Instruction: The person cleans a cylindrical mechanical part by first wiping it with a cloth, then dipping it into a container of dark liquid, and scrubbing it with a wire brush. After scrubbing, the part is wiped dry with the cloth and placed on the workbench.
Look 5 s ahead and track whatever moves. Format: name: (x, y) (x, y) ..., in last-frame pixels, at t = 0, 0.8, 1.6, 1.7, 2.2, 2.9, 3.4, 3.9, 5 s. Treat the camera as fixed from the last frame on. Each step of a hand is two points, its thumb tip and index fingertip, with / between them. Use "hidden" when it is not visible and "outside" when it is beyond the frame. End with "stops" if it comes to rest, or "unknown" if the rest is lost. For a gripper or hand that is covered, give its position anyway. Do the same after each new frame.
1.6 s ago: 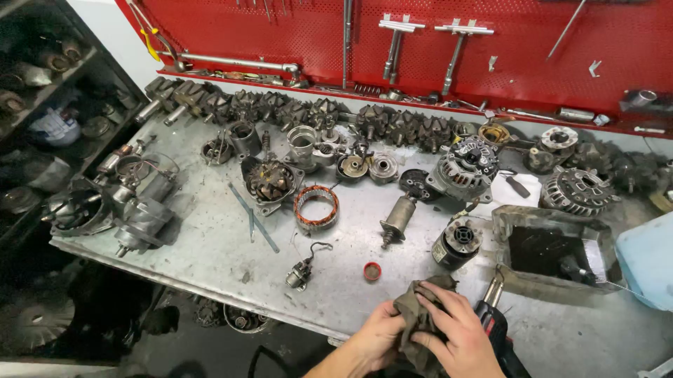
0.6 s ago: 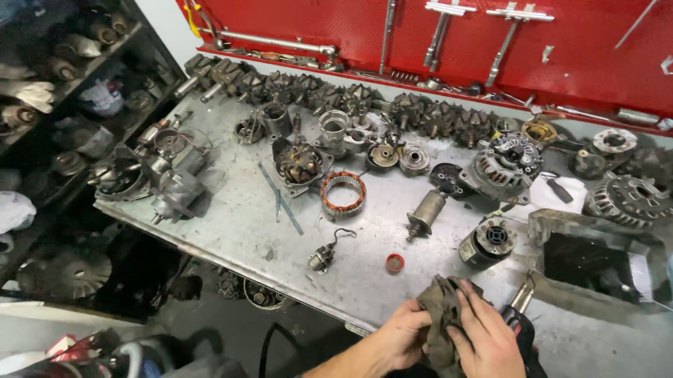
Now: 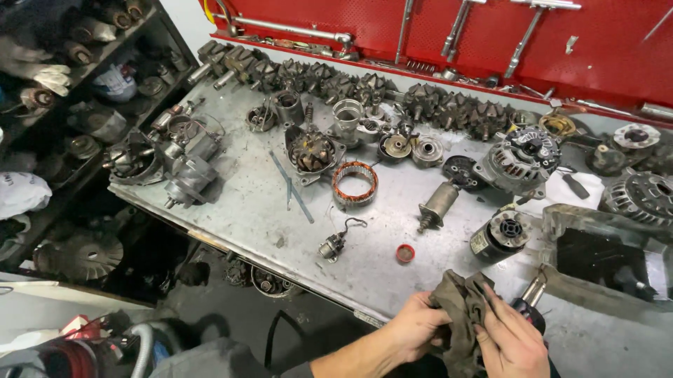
dirty olive-brown cloth: (461, 317) (460, 326) (460, 336) (462, 332) (474, 304) (472, 300) (473, 308) (474, 321) (471, 325)
small dark cylindrical part: hidden hidden hidden hidden (483, 329) (467, 316) (461, 316) (441, 283) (468, 317)
left hand: (458, 314)/(461, 310) (451, 304)/(463, 295) (459, 326)/(472, 325) (454, 323)/(470, 311) (470, 335)/(476, 313) (466, 328)/(465, 307) (466, 323)/(469, 309) (427, 276)/(441, 271) (465, 333)/(467, 300)
right hand: (478, 325)/(484, 305) (491, 339)/(483, 308) (476, 352)/(490, 330) (481, 352)/(498, 340) (482, 346)/(495, 342) (463, 332)/(478, 316) (475, 348)/(481, 333) (508, 333)/(520, 330) (475, 320)/(463, 314)

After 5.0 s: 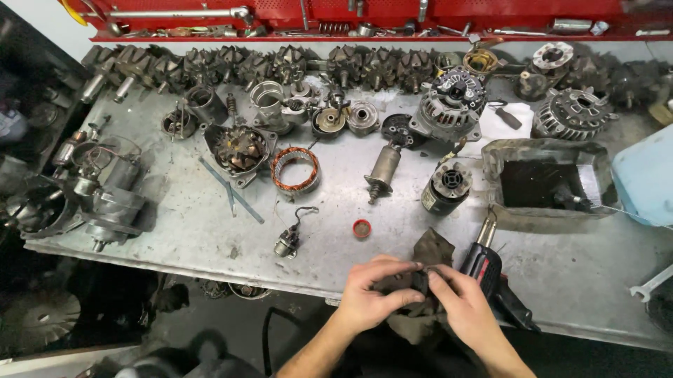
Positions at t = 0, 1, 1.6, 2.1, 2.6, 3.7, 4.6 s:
dirty olive-brown cloth: (429, 283) (423, 296) (417, 298) (435, 291) (429, 288) (433, 276) (430, 269)
small dark cylindrical part: (419, 281) (406, 264) (402, 268) (397, 272) (396, 266) (407, 283) (403, 283)
left hand: (418, 298)/(414, 265) (399, 277)/(398, 249) (387, 267)/(396, 257) (384, 265)/(397, 264) (383, 258)/(393, 258) (396, 277)/(410, 271) (401, 296)/(410, 283)
right hand: (431, 277)/(421, 274) (425, 277)/(425, 263) (416, 269)/(422, 259) (440, 295)/(421, 279) (416, 276)/(416, 267) (423, 305)/(434, 298) (412, 313)/(407, 285)

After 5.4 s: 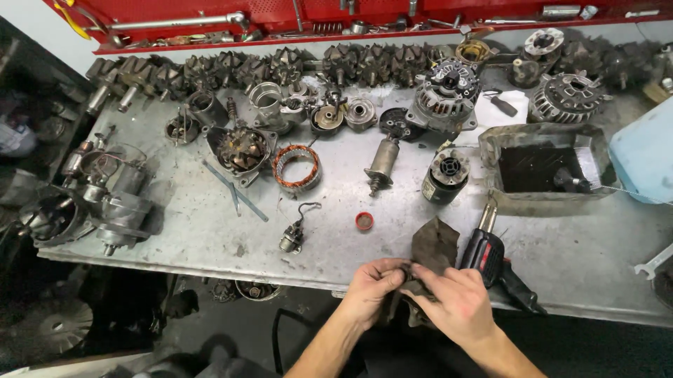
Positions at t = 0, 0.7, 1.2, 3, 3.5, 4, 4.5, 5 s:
dirty olive-brown cloth: (431, 257) (402, 281) (404, 263) hidden (643, 284) (610, 283) (583, 258) (583, 258)
small dark cylindrical part: (406, 273) (380, 257) (380, 260) hidden hidden hidden (240, 259) (240, 259)
round cup-shaped metal gear part: hidden hidden hidden outside outside outside (609, 267) (487, 264)
left hand: (400, 275)/(411, 265) (374, 264)/(376, 256) (373, 264)/(376, 259) unknown
right hand: (411, 296)/(418, 266) (408, 250)/(408, 234) (402, 278)/(404, 269) (622, 349)/(628, 302) outside outside (614, 275)/(592, 268) (472, 277)/(473, 259)

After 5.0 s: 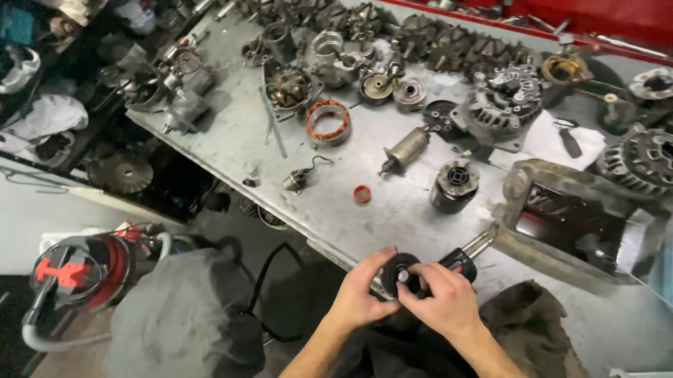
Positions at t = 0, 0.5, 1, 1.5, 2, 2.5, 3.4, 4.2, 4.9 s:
round cup-shaped metal gear part: (401, 274) (371, 269) (414, 293) (442, 290) (394, 247) (390, 246) (381, 229) (368, 217) (545, 311)
left hand: (402, 300)/(392, 251) (379, 291)/(378, 259) (411, 321)/(423, 303) (432, 304)/(446, 292) (389, 266)/(403, 245) (371, 238)/(402, 243) (362, 227)/(381, 228) (352, 214)/(362, 211) (499, 282)/(516, 299)
right hand: (402, 285)/(413, 271) (379, 278)/(388, 265) (428, 304)/(432, 303) (441, 299)/(442, 299) (469, 287)/(467, 278) (462, 293)/(460, 285) (466, 300)/(463, 292) (530, 313)/(529, 307) (512, 331)/(565, 293)

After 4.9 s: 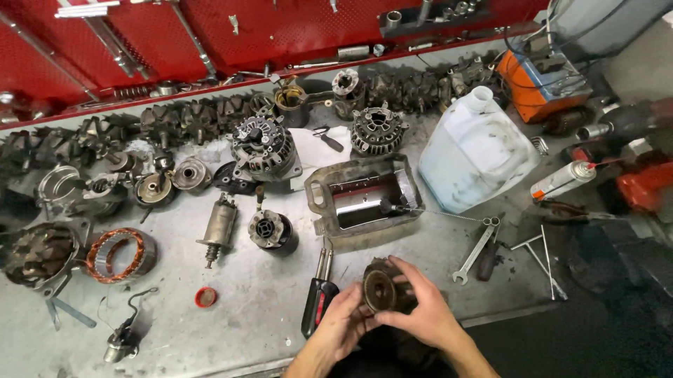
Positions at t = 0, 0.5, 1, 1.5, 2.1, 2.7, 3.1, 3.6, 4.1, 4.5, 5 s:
round cup-shaped metal gear part: (380, 291) (378, 269) (344, 227) (345, 215) (351, 208) (348, 209) (349, 210) (343, 203) (347, 207) stops
brush with twisted wire handle: (405, 209) (405, 209) (390, 202) (372, 191) (365, 195) (363, 209) (360, 211) (375, 196) (361, 198) (363, 199) (370, 199)
left hand: (353, 284)/(373, 284) (369, 268)/(378, 261) (338, 231)/(342, 222) (339, 217)/(341, 208) (342, 208)/(347, 201) (341, 208)/(344, 203) (343, 210)/(346, 205) (335, 205)/(339, 199) (342, 210)/(345, 206) stops
right hand: (381, 316)/(391, 257) (407, 247)/(417, 218) (417, 206)/(420, 203) (375, 194)/(376, 188) (369, 198)/(367, 191) (374, 212)/(370, 205) (373, 216)/(369, 210) (384, 202)/(384, 205) (365, 205)/(360, 202) (371, 209)/(362, 203) (383, 206)/(378, 205)

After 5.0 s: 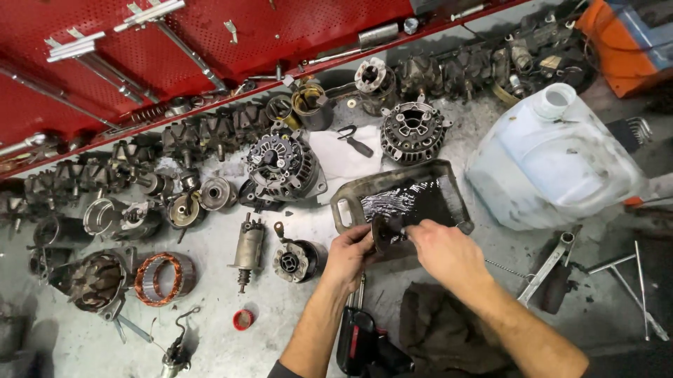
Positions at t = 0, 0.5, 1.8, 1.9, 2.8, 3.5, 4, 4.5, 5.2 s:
round cup-shaped metal gear part: (381, 234) (360, 230) (383, 235) (379, 235) (381, 240) (383, 246) (385, 251) (392, 259) (393, 256)
brush with twisted wire handle: (402, 231) (439, 229) stops
dark-handled screwdriver: (555, 281) hidden (433, 296) (435, 300) (434, 287) (437, 285) (438, 282) (445, 282) (433, 279)
left hand: (372, 233)/(377, 226) (352, 236)/(356, 227) (376, 241)/(375, 229) (373, 241)/(373, 229) (375, 245)/(376, 232) (376, 244)/(383, 238) (379, 249)/(386, 250) (384, 250)/(395, 250) (385, 250)/(395, 247)
right hand: (418, 240)/(412, 237) (495, 244)/(503, 228) (441, 316)/(440, 286) (442, 319)/(440, 289) (442, 306)/(440, 278) (448, 307)/(442, 276) (453, 302)/(443, 272) (462, 305)/(451, 274) (447, 300)/(439, 274)

